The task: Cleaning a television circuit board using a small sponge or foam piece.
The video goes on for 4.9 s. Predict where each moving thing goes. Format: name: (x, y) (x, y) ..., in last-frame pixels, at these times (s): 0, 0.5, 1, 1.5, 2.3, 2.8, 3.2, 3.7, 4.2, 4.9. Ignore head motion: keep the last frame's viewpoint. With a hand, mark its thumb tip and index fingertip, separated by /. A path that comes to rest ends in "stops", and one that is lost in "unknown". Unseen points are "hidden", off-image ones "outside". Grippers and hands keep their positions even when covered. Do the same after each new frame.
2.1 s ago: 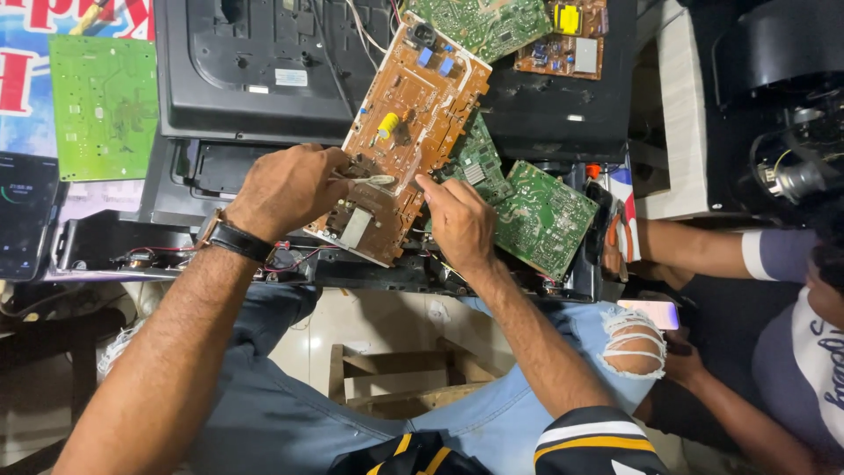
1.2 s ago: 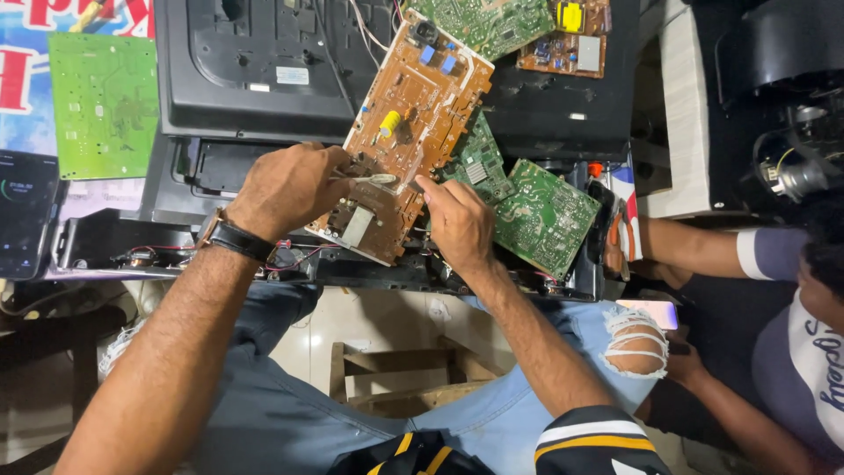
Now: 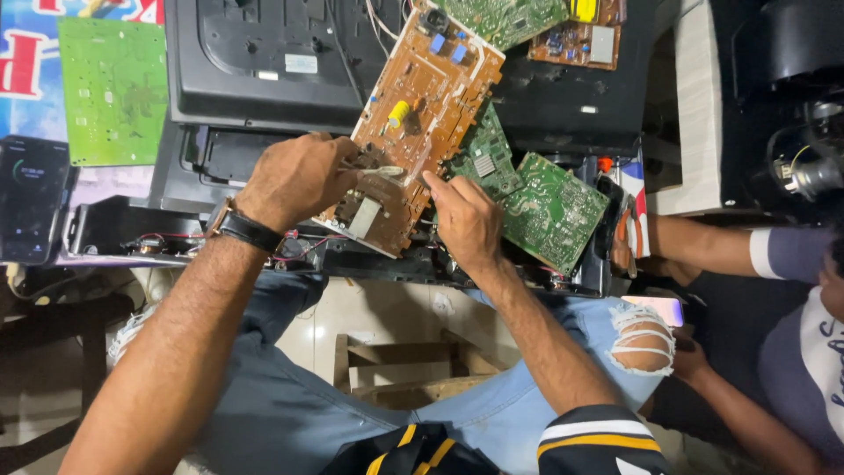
toothbrush with worn white head: (373, 172) (374, 173) (374, 173) (374, 173) (385, 170) (387, 173) (383, 153) (395, 166) (406, 203) (387, 175)
small blade scraper with yellow handle: (426, 181) (426, 182) (428, 178) (424, 182) (435, 174) (454, 168) stops
left hand: (357, 180)/(349, 168) (356, 178)/(350, 167) (356, 179)/(349, 168) (356, 179)/(350, 172) (365, 176)/(354, 182) (370, 178)/(354, 191) (363, 171)/(346, 181) (375, 176)/(365, 184) (382, 204)/(375, 218) (368, 187)/(354, 198)
right hand: (439, 194)/(427, 181) (439, 192)/(427, 179) (439, 193)/(425, 181) (439, 195)/(424, 182) (446, 187)/(438, 166) (456, 180)/(462, 148) stops

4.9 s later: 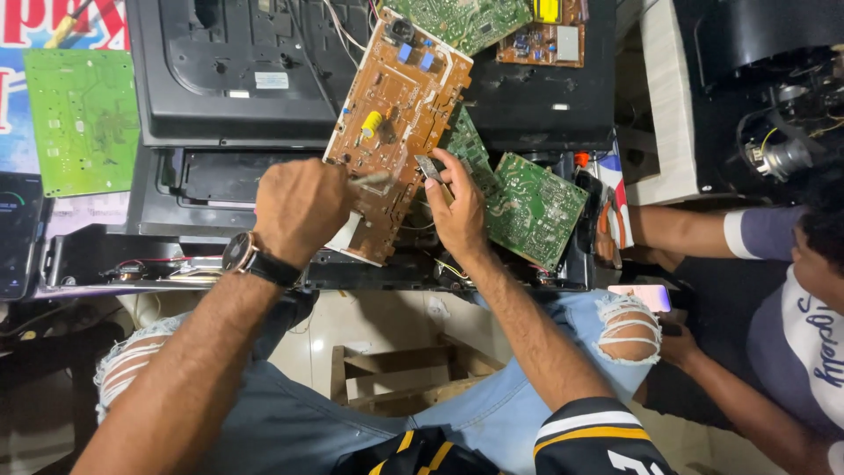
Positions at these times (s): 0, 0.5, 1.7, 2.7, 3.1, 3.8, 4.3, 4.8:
toothbrush with worn white head: (363, 181) (323, 153) stops
small blade scraper with yellow handle: (431, 173) (409, 186) (403, 189) stops
left hand: (344, 195)/(331, 206) (318, 191)/(301, 187) stops
right hand: (432, 183)/(436, 152) (411, 190)/(410, 182) (410, 195)/(409, 191) stops

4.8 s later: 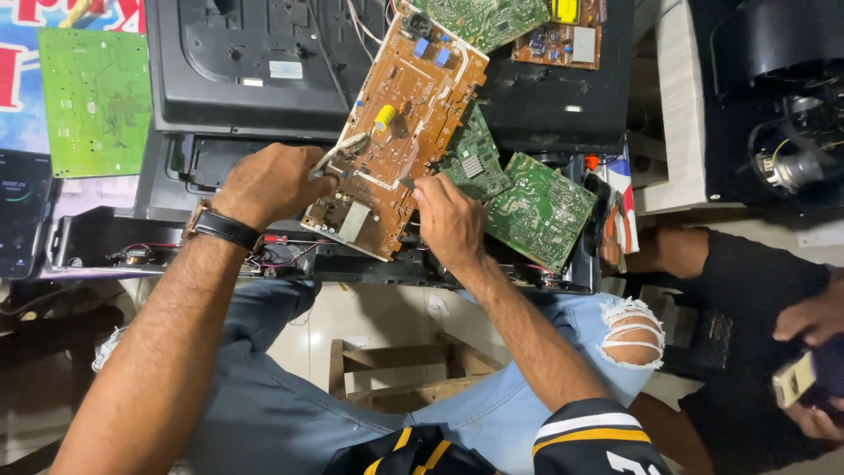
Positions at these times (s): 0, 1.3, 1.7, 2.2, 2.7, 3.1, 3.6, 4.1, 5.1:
toothbrush with worn white head: (336, 149) (336, 148) (336, 148) (342, 151) (370, 193) (353, 177) (348, 175) (333, 166) (324, 172)
small blade scraper with yellow handle: (410, 185) (411, 184) (409, 188) (433, 176) (434, 193) (432, 199) (442, 172) (443, 169) (442, 179)
left hand: (332, 187)/(317, 181) (331, 189)/(315, 180) (330, 190)/(315, 180) (323, 173)/(314, 172) (356, 192)/(350, 194) (336, 182)/(330, 184) (327, 184)/(323, 192) (310, 174)/(303, 180) (304, 177)/(300, 169)
right hand: (422, 189)/(419, 187) (425, 189)/(420, 185) (422, 191)/(417, 187) (435, 184)/(442, 163) (442, 184)/(431, 170) (426, 196)/(428, 175) (412, 162)/(420, 160) (412, 168)/(426, 137) (410, 182)/(410, 174)

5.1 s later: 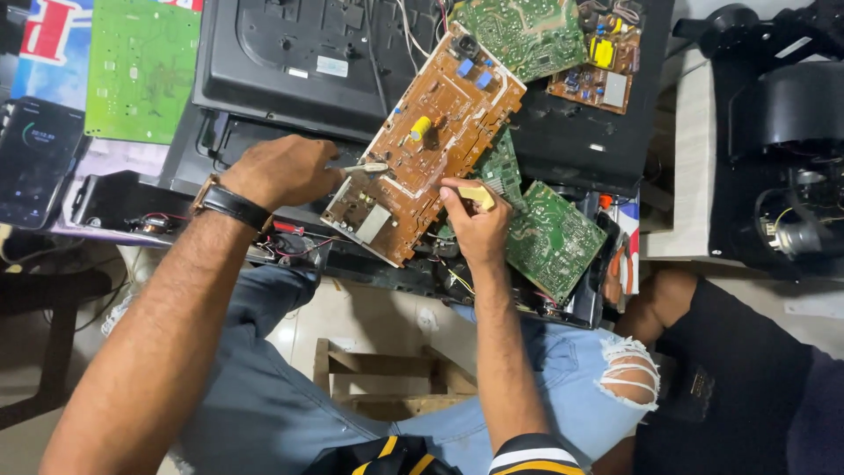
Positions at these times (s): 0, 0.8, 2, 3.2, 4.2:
left hand: (340, 171)/(335, 162) (343, 176)/(337, 179) (342, 177)/(335, 186) (344, 177)/(336, 184) (354, 174)/(351, 178)

